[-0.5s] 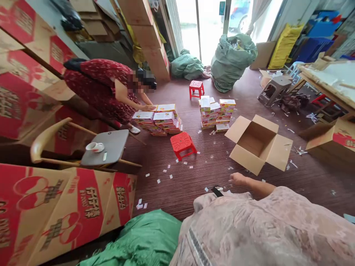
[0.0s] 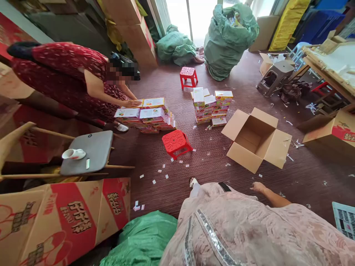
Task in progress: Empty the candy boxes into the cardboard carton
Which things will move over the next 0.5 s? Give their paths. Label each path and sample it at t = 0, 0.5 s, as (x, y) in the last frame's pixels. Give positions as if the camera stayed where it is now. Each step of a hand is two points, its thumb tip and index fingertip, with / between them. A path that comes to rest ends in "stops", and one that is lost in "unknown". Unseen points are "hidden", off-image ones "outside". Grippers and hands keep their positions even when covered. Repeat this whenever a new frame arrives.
right hand: (249, 187)/(251, 188) (220, 167)/(220, 167)

